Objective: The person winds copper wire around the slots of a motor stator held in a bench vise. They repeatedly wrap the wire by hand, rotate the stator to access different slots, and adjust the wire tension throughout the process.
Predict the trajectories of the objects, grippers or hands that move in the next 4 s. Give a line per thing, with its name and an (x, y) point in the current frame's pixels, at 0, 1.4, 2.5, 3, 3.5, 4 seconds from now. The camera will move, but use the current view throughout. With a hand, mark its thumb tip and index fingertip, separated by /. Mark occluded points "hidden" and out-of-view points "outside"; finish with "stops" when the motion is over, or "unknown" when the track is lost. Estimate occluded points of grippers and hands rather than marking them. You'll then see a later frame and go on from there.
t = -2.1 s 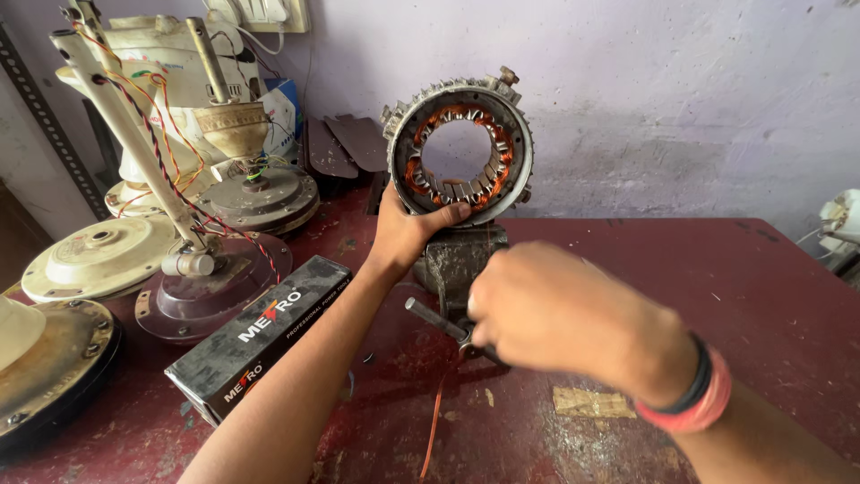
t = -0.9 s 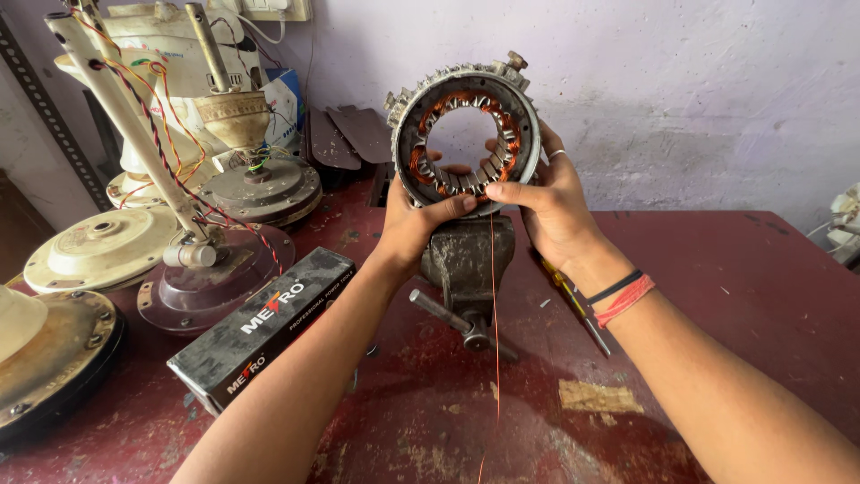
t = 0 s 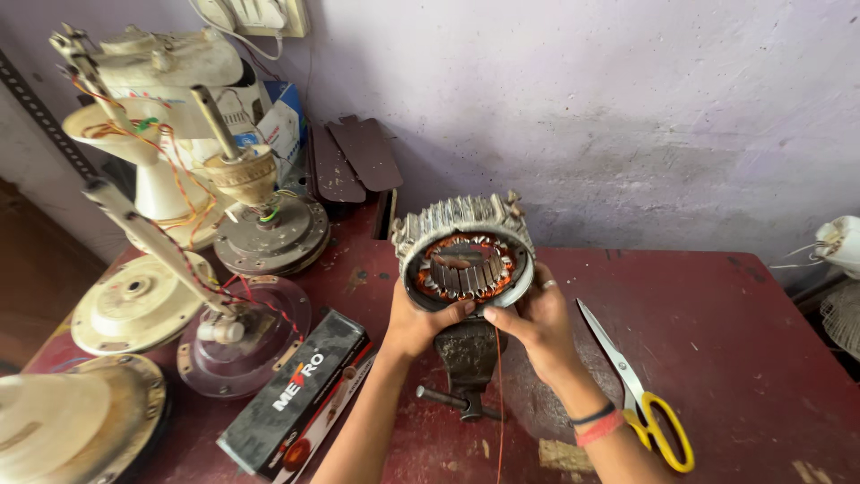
thin copper wire: (500, 376) (482, 382) (469, 296) (472, 289) (468, 283) (466, 350)
left hand: (473, 310)/(458, 267) (485, 357)/(495, 338) (411, 241)/(427, 253) (436, 249)/(459, 255) (435, 250)/(457, 256) (440, 242)/(464, 261)
right hand: (487, 313)/(510, 258) (499, 418)/(492, 405) (472, 284)/(472, 271) (474, 281)/(473, 267) (470, 275)/(472, 262) (461, 386)/(460, 381)

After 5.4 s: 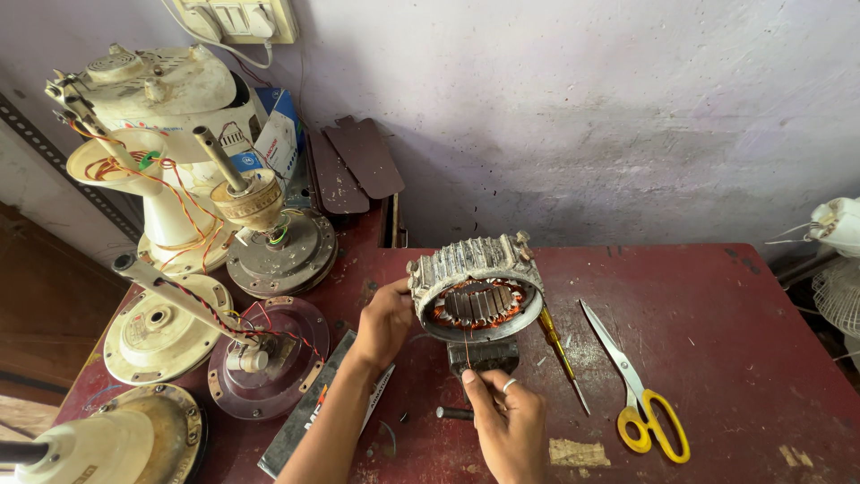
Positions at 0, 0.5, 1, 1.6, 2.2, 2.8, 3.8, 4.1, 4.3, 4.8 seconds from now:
thin copper wire: (468, 354) (466, 357) (466, 362) (470, 360) (468, 360) (469, 362) (473, 359) (469, 341) (472, 336) (466, 327)
left hand: (412, 298)/(438, 282) (469, 344)/(438, 273) (468, 334)/(443, 282) (468, 337)/(444, 279) (471, 340)/(453, 288) (475, 338)/(455, 292) (470, 344)/(408, 309) (473, 350)/(468, 364) (479, 345)/(476, 352) (465, 326)/(478, 346)
right hand: (470, 376)/(465, 391) (472, 380)/(468, 398) (471, 385)/(471, 404) (476, 379)/(475, 401) (467, 374)/(464, 380) (471, 378)/(471, 397) (494, 392)/(499, 397) (516, 338)/(567, 257) (488, 339)/(507, 266) (541, 257)/(514, 257)

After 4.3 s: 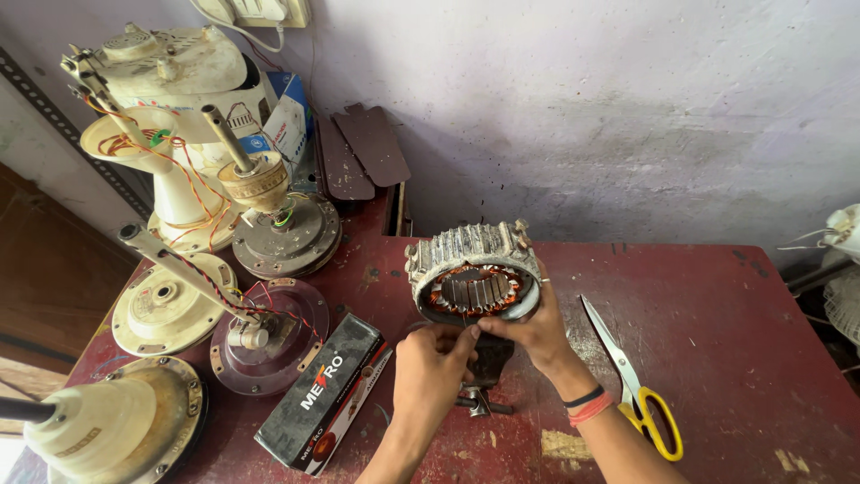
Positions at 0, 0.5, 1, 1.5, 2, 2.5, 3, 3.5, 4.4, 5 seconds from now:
thin copper wire: (468, 323) (462, 314) (462, 314) (466, 317) (461, 328) (462, 333) (462, 334) (462, 335) (462, 337) (459, 355)
left hand: (473, 331)/(471, 338) (461, 313)/(473, 333) (462, 314)/(475, 332) (469, 320)/(475, 335) (467, 341)/(471, 350) (468, 352)/(472, 359) (467, 350)/(473, 359) (468, 352)/(472, 357) (456, 370)/(462, 354) (391, 282)/(410, 276)
right hand: (483, 326)/(507, 255) (542, 248)/(515, 247) (485, 256)/(470, 243) (491, 236)/(467, 230) (511, 234)/(498, 223) (496, 247)/(481, 250) (504, 323)/(499, 250) (482, 321)/(484, 278) (484, 321)/(486, 278) (520, 320)/(540, 280)

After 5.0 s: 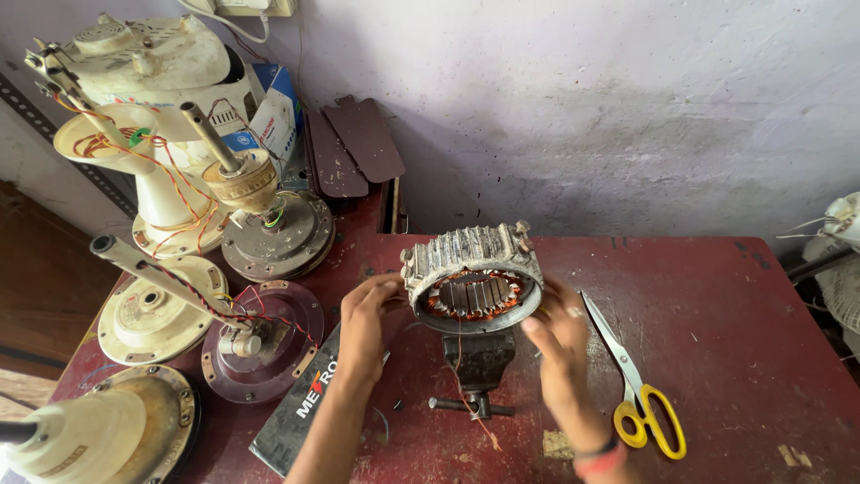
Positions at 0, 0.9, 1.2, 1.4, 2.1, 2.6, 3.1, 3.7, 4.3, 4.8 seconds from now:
thin copper wire: (458, 360) (461, 332) (453, 325) (452, 326) (456, 336) (452, 357) (447, 364) (447, 364) (456, 338) (458, 340)
left hand: (385, 285)/(405, 278) (451, 264)/(460, 259) (452, 272)/(458, 261) (452, 271)/(457, 261) (452, 261)/(458, 262) (452, 260)/(459, 263) (430, 263)/(444, 244) (458, 349)/(434, 267) (456, 338)/(427, 338) (463, 343)/(449, 345)
right hand: (521, 323)/(540, 280) (461, 340)/(460, 337) (457, 330)/(460, 322) (456, 332)/(457, 321) (460, 352)/(462, 343) (457, 398)/(453, 392) (502, 380)/(513, 378) (487, 335)/(504, 251) (479, 329)/(495, 274) (476, 330)/(485, 271)

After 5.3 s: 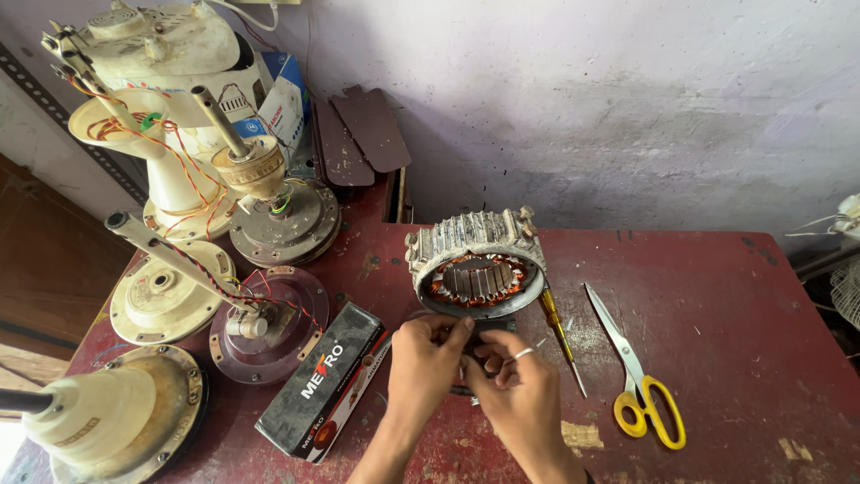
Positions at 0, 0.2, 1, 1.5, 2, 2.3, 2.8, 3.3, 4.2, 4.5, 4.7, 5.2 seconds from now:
thin copper wire: (465, 339) (457, 339) (464, 300) (462, 270) (476, 270) (460, 307) (461, 328) (471, 341) (473, 342) (469, 344) (469, 345) (483, 319)
left hand: (465, 322)/(465, 327) (425, 319)/(429, 319) (456, 255)/(452, 260) (462, 255)/(475, 256) (468, 253)/(478, 253) (470, 256)/(476, 255) (459, 248)/(447, 260) (456, 252)/(454, 258) (462, 261)/(468, 260) (464, 261)/(475, 254) (467, 258)/(478, 248) (471, 267)/(479, 251)
right hand: (472, 364)/(485, 340) (467, 348)/(479, 324) (468, 308)/(470, 302) (466, 275)/(470, 270) (476, 277)/(477, 272) (459, 320)/(466, 306) (462, 344)/(465, 333) (484, 315)/(567, 283) (492, 314)/(500, 260) (490, 314)/(506, 256) (505, 317)/(543, 284) (482, 327)/(480, 334)

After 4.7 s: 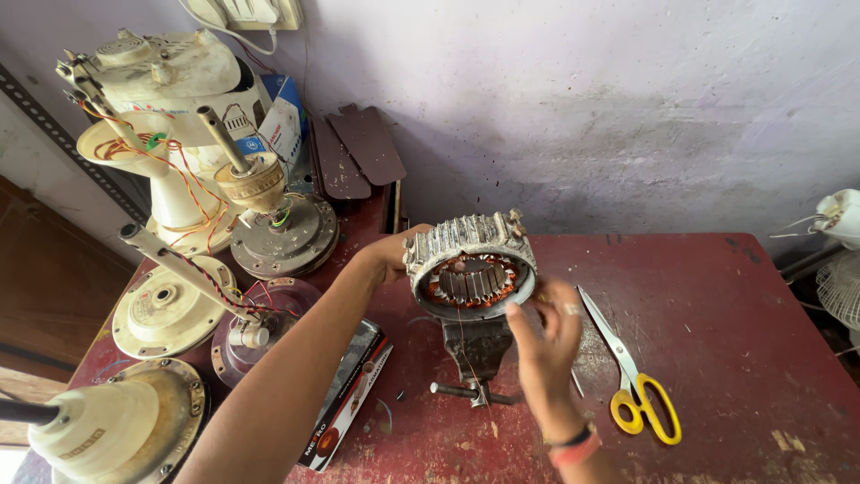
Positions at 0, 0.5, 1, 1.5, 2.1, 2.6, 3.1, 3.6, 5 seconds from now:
thin copper wire: (464, 342) (476, 315) (478, 318) (470, 327) (462, 334) (460, 338) (452, 349) (455, 348) (454, 325)
left hand: (459, 261)/(470, 251) (464, 268)/(472, 254) (464, 262)/(471, 248) (466, 263)/(475, 247) (415, 318)/(425, 237) (473, 314)/(454, 266) (462, 321)/(448, 265) (460, 325)/(449, 266) (445, 358)/(450, 347)
right hand: (498, 314)/(532, 282) (476, 325)/(474, 332) (475, 330)/(475, 334) (470, 338)/(471, 351) (463, 348)/(464, 356) (459, 359)/(462, 361) (453, 375)/(457, 379) (469, 370)/(475, 364) (478, 308)/(481, 263)

